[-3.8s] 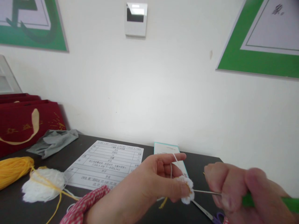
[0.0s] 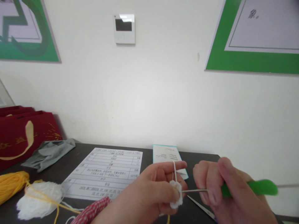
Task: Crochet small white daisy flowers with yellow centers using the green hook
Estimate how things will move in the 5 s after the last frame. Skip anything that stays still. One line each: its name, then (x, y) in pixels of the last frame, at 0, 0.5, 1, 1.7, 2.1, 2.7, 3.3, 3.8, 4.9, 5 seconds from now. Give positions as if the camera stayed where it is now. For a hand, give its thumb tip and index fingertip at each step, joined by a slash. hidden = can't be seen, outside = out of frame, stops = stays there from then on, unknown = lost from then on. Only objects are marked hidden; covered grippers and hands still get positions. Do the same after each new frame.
green crochet hook: (236, 189) (213, 222) (263, 218) (246, 192) (251, 205) (234, 179) outside outside (256, 215) (256, 214)
white crochet daisy with yellow center: (176, 194) (177, 205) (182, 213) (180, 210) (178, 204) (179, 199) (179, 206) (184, 213) (177, 203) (177, 203)
left hand: (185, 199)/(189, 168) (182, 221)/(201, 196) outside/(213, 219) outside/(213, 203) (188, 203)/(186, 165) (194, 198)/(186, 157) (183, 214)/(203, 183) outside/(222, 219) (186, 209)/(190, 165) (186, 211)/(190, 166)

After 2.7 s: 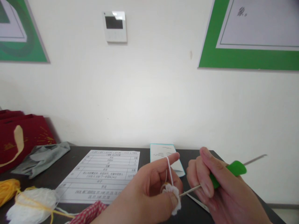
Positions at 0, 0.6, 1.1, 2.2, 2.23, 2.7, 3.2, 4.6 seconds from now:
green crochet hook: (223, 175) (236, 222) (258, 221) (243, 208) (243, 208) (236, 188) (250, 217) (209, 171)
white crochet daisy with yellow center: (172, 198) (172, 204) (176, 211) (171, 202) (171, 202) (172, 208) (171, 206) (169, 177)
left hand: (186, 196)/(180, 155) (175, 212)/(196, 180) outside/(212, 215) (179, 206)/(184, 163) (179, 209)/(184, 164) (180, 223)/(205, 190) (175, 217)/(204, 185) (181, 174)/(170, 141)
right hand: (200, 150)/(208, 195) (247, 204)/outside (238, 193)/outside (226, 174)/outside (226, 175)/outside (210, 159)/(213, 223) (230, 183)/outside (193, 148)/(198, 178)

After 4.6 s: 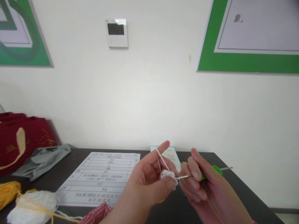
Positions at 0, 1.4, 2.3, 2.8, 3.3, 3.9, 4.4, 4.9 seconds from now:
green crochet hook: (208, 173) (210, 216) (239, 185) (231, 180) (235, 184) (241, 188) (239, 191) outside
white crochet daisy with yellow center: (169, 179) (177, 195) (175, 192) (173, 188) (178, 200) (176, 203) (171, 199) (173, 200)
left hand: (181, 177)/(170, 143) (181, 209)/(190, 182) (187, 209)/(191, 172) (186, 201)/(187, 168) (185, 217)/(191, 183) (183, 221)/(195, 181) (183, 217)/(182, 168) (178, 213)/(192, 186)

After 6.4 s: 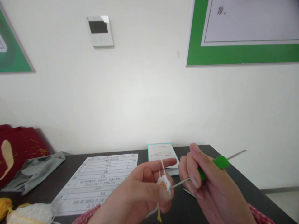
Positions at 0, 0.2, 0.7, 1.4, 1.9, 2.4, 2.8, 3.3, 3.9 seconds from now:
green crochet hook: (210, 169) (206, 166) (203, 167) (195, 206) (242, 207) (235, 191) (235, 191) (237, 191) (245, 205)
white crochet daisy with yellow center: (164, 186) (163, 179) (159, 173) (166, 185) (169, 190) (166, 186) (166, 188) (167, 189) (168, 189)
left hand: (173, 200)/(180, 163) (173, 188)/(176, 158) (170, 175)/(172, 157) (175, 198)/(181, 174) (177, 203)/(185, 176) (177, 193)/(182, 165) (179, 195)/(180, 164) (176, 201)/(187, 172) (172, 205)/(188, 185)
right hand: (190, 145)/(197, 187) (187, 143)/(195, 181) (188, 145)/(190, 179) outside (231, 184)/outside (213, 158)/(207, 213) (212, 158)/(208, 216) (210, 157)/(210, 219) (222, 169)/outside

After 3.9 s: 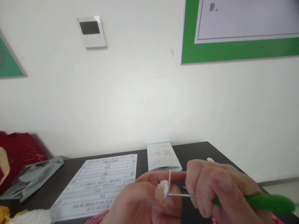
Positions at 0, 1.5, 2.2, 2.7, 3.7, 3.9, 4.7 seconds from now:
green crochet hook: (236, 201) (218, 173) (205, 165) (187, 161) (190, 170) (190, 169) (196, 194)
white crochet daisy with yellow center: (164, 189) (162, 187) (160, 173) (161, 170) (164, 172) (163, 173) (174, 197)
left hand: (167, 204)/(184, 183) (169, 200)/(184, 172) (169, 173)/(165, 148) (169, 172)/(159, 144) (174, 169)/(167, 149) (172, 171)/(171, 155) (185, 198)/(165, 171)
right hand: (213, 166)/(203, 222) (196, 148)/(198, 198) (188, 141)/(188, 178) (171, 143)/(180, 168) (180, 149)/(182, 166) (183, 144)/(180, 165) (183, 178)/(187, 198)

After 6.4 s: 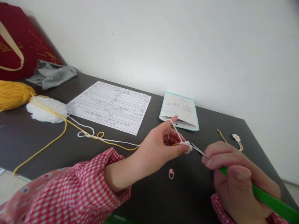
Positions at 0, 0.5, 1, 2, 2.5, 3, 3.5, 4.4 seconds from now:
green crochet hook: (243, 184) (230, 163) (240, 175) (226, 151) (223, 152) (218, 149) (227, 155) (217, 148)
white crochet daisy with yellow center: (186, 147) (192, 149) (196, 153) (193, 148) (189, 148) (192, 151) (193, 152) (195, 155)
left hand: (198, 151)/(179, 117) (201, 150)/(183, 114) (203, 153)/(189, 125) (188, 143)/(188, 131) (200, 147)/(187, 124) (201, 149)/(191, 128) (201, 152)/(189, 122) (196, 152)/(190, 132)
right hand: (234, 166)/(211, 169) (197, 147)/(192, 145) (202, 151)/(199, 150) (193, 143)/(193, 149) (201, 137)/(191, 146) (194, 144)/(196, 155) (193, 149)/(194, 150) (197, 148)/(206, 161)

